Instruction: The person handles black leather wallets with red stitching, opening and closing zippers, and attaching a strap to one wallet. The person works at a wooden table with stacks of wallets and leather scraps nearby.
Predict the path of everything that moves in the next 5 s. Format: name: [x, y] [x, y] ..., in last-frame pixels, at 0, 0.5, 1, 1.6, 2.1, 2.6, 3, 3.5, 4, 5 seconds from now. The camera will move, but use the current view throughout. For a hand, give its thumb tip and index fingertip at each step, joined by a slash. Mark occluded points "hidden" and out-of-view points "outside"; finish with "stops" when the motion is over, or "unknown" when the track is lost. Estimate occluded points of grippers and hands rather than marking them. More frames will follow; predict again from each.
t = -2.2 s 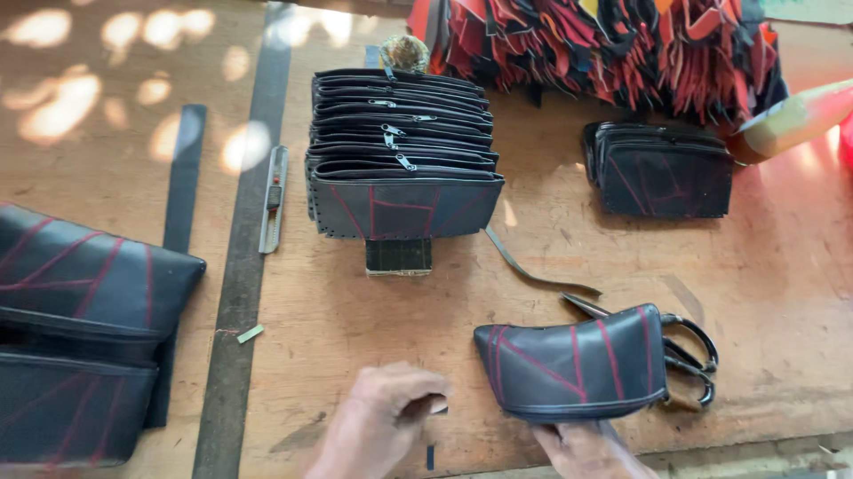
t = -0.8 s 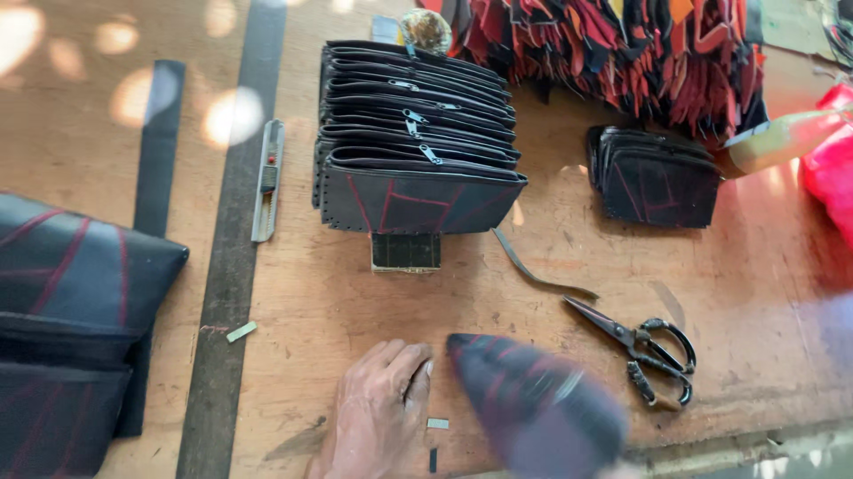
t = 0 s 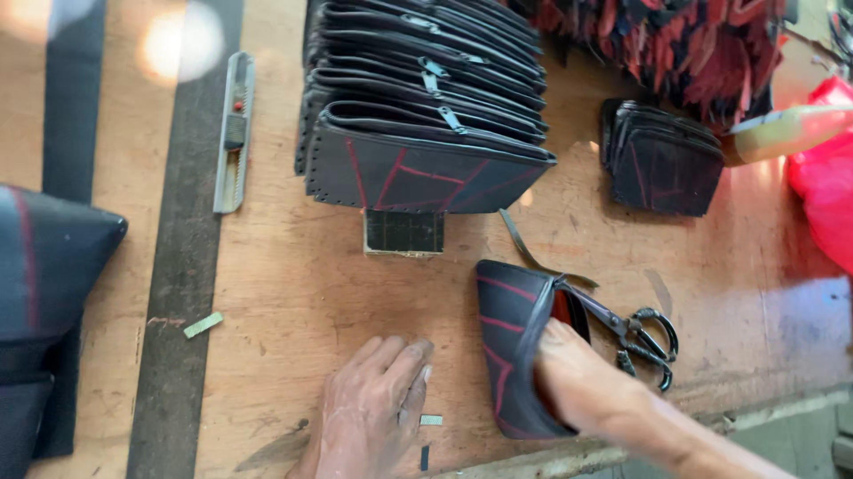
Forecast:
black leather zip wallet with red stitching: [520, 349] [506, 351] [554, 347] [534, 354] [553, 347] [536, 365] [617, 307] [613, 326] [554, 369] [485, 359]
left hand: [420, 374]/[422, 347] [424, 387]/[429, 353] [442, 390]/[446, 352] [442, 400]/[446, 354] [445, 390]/[446, 349] [435, 387]/[440, 343] [421, 378]/[423, 336] [417, 376]/[418, 332] [419, 378]/[418, 338] [437, 426]/[428, 319]
right hand: [513, 389]/[494, 365] [512, 407]/[481, 377] [562, 373]/[549, 295] [555, 386]/[527, 326] [554, 365]/[509, 311] [545, 380]/[520, 332] [574, 333]/[585, 294] [541, 336]/[558, 297] [534, 347]/[543, 320] [537, 376]/[558, 307]

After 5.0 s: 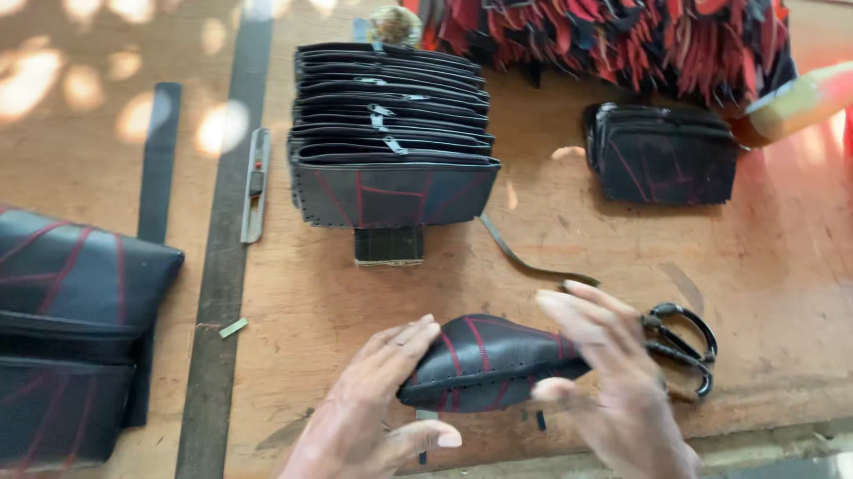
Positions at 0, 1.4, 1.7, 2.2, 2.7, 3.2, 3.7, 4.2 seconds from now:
black leather zip wallet with red stitching: [490, 363] [483, 367] [468, 363] [494, 354] [502, 354] [513, 356] [505, 363] [475, 348]
left hand: [447, 428]/[432, 327] [461, 354]/[433, 275] [441, 383]/[409, 341] [445, 408]/[430, 350] [446, 380]/[438, 361] [479, 380]/[461, 325] [501, 359]/[473, 361] [444, 394]/[444, 312]
right hand: [550, 381]/[561, 309] [484, 368]/[518, 265] [494, 416]/[480, 316] [469, 398]/[445, 338] [459, 374]/[451, 346] [537, 381]/[517, 306] [513, 355]/[508, 332] [563, 336]/[507, 287]

